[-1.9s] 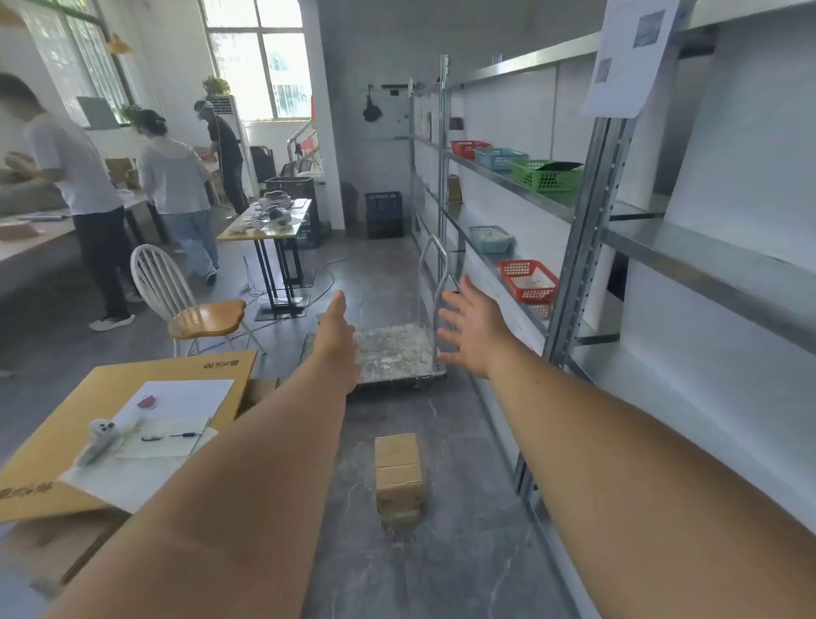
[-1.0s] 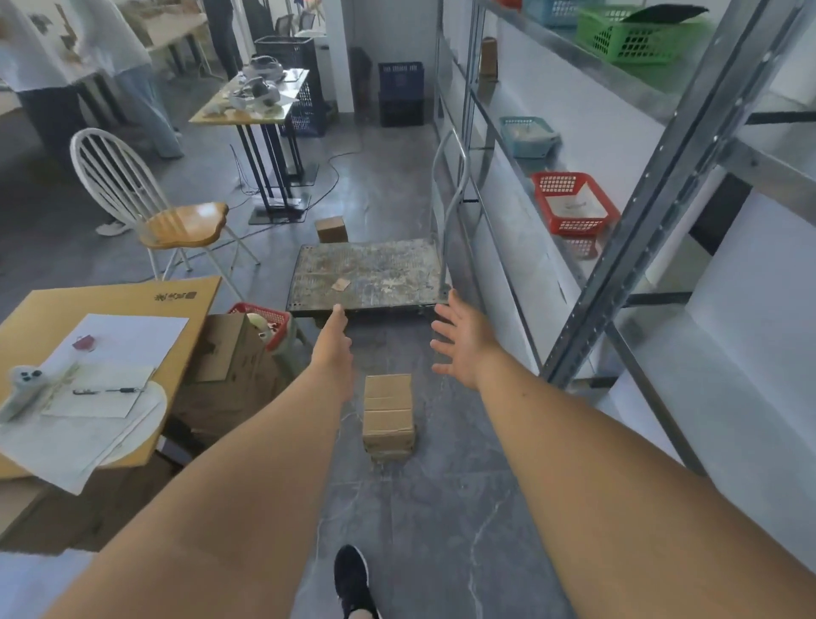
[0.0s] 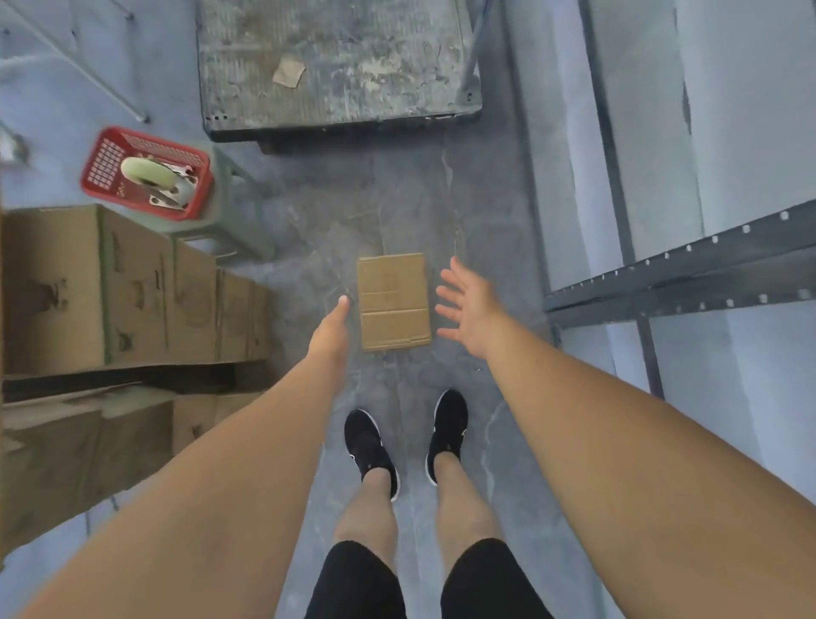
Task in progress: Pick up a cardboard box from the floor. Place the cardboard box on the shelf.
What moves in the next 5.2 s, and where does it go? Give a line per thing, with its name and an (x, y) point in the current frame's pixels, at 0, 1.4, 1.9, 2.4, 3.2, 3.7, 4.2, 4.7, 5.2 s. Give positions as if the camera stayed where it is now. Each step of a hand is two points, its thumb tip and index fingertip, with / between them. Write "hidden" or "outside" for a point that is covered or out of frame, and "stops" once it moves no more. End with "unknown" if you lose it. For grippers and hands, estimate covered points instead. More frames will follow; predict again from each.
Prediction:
brown cardboard box with shipping label and handwritten note: (394, 301) (395, 302) (395, 296) (383, 206) outside hidden hidden hidden hidden
left hand: (345, 295)/(339, 312) (361, 294)/(375, 306) (355, 284)/(374, 299) (328, 183)/(339, 215) unknown
right hand: (445, 261)/(434, 275) (423, 284)/(411, 298) (422, 271)/(419, 287) (423, 175)/(421, 199) unknown

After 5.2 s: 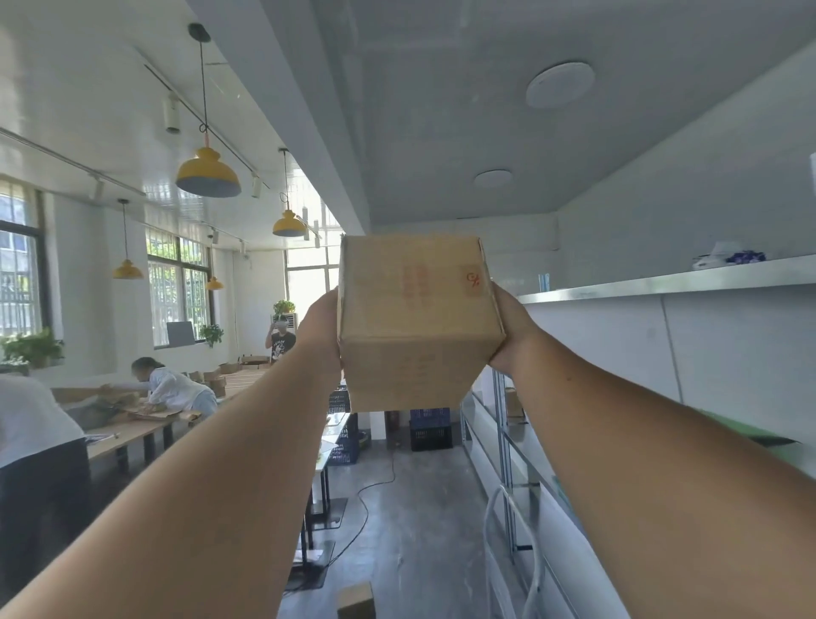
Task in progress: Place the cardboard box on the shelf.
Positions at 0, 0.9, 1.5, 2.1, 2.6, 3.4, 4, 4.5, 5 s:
brown cardboard box with shipping label and handwritten note: (417, 319) (416, 355) (413, 347) (405, 334) (396, 335) (374, 322) (381, 301) (399, 302) (397, 310)
left hand: (354, 298)/(358, 305) (341, 307)/(360, 314) (346, 321)/(355, 319) (350, 315)/(354, 326) (347, 290)/(330, 308) (317, 310)/(324, 326) (313, 320)/(295, 346) (273, 311)/(301, 323) (283, 322)/(322, 348)
right hand: (467, 272)/(447, 287) (476, 287)/(457, 299) (460, 301)/(442, 310) (448, 359)/(443, 313) (442, 341)/(433, 331) (440, 316)/(471, 324) (404, 348)/(423, 331) (434, 338)/(449, 329) (450, 320)/(482, 314)

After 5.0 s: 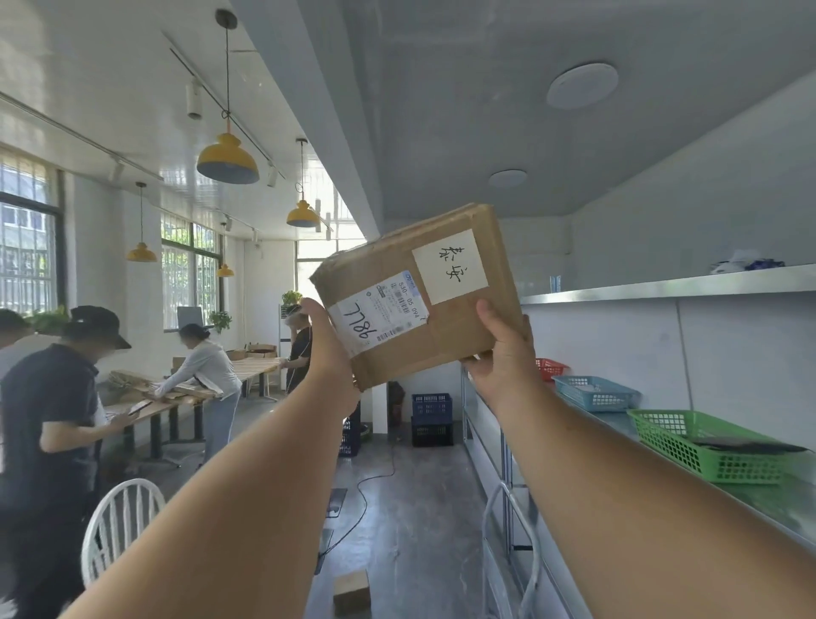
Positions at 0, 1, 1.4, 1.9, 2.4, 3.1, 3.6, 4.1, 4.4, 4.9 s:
brown cardboard box with shipping label and handwritten note: (418, 296) (418, 313) (404, 320) (413, 339) (415, 352) (425, 365) (511, 393) (626, 414) (724, 455) outside
left hand: (308, 300)/(341, 330) (331, 322)/(349, 336) (331, 325)/(358, 331) (327, 328)/(369, 347) (332, 331)/(374, 348) (348, 342)/(391, 361) (435, 364)/(480, 389) (525, 374)/(572, 403) (593, 395)/(649, 431) (693, 427)/(772, 482)
right hand: (471, 307)/(500, 305) (459, 291)/(446, 303) (470, 304)/(447, 327) (474, 313)/(451, 335) (480, 327)/(451, 343) (486, 334)/(462, 354) (586, 365)/(550, 389) (745, 386)/(677, 410) outside/(799, 461) outside

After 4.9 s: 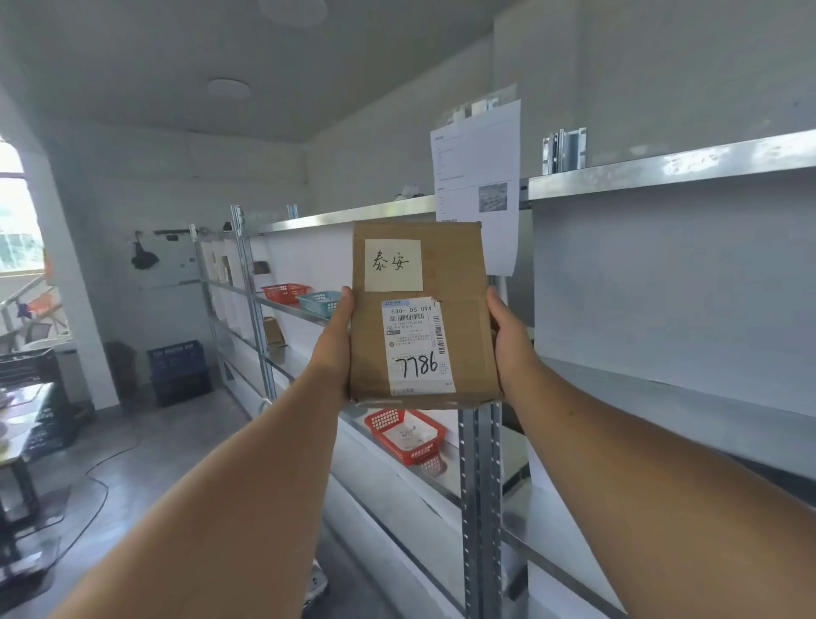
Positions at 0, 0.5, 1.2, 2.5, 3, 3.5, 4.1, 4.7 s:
brown cardboard box with shipping label and handwritten note: (422, 314) (450, 338) (576, 357) hidden hidden hidden hidden hidden
left hand: (348, 290)/(385, 311) (373, 305)/(419, 328) (482, 316)/(536, 341) outside unknown
right hand: (488, 288)/(455, 305) (534, 313)/(492, 331) (690, 334)/(632, 353) unknown

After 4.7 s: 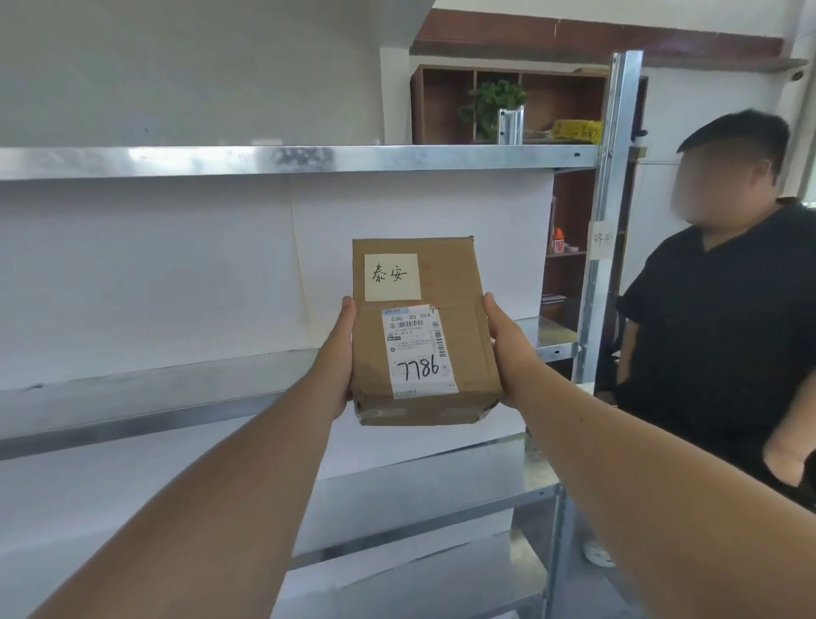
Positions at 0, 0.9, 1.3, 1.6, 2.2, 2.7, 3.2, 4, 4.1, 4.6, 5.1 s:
brown cardboard box with shipping label and handwritten note: (422, 329) (540, 357) (581, 379) (577, 414) (577, 461) (567, 478) (524, 487) (488, 469) (481, 468) (462, 458) (455, 446)
left hand: (345, 297)/(389, 318) (465, 333)/(490, 348) (506, 365)/(525, 375) (501, 402)/(521, 410) (504, 449)/(527, 458) (495, 462)/(514, 472) (466, 467)/(480, 484) (443, 474)/(422, 455) (437, 471)/(414, 450) (427, 467)/(418, 458) (433, 468)/(404, 446)
right hand: (481, 293)/(453, 319) (578, 327)/(545, 348) (605, 349)/(573, 369) (598, 384)/(568, 405) (596, 431)/(575, 450) (576, 447)/(556, 470) (539, 472)/(528, 483) (498, 476)/(503, 492) (486, 475)/(496, 489) (459, 481)/(477, 484) (459, 458)/(482, 478)

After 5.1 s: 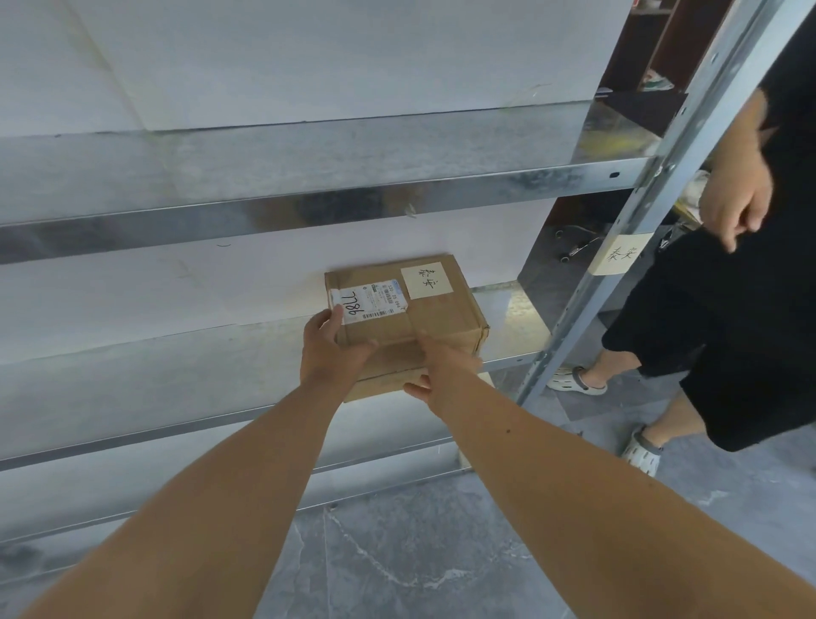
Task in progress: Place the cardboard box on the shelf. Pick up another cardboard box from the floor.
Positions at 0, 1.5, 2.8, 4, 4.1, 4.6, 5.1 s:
brown cardboard box with shipping label and handwritten note: (404, 319) (426, 345) hidden hidden hidden hidden hidden
left hand: (373, 340)/(337, 304) (159, 525)/(71, 522) unknown
right hand: (412, 330)/(442, 353) (262, 469)/(289, 386) outside unknown

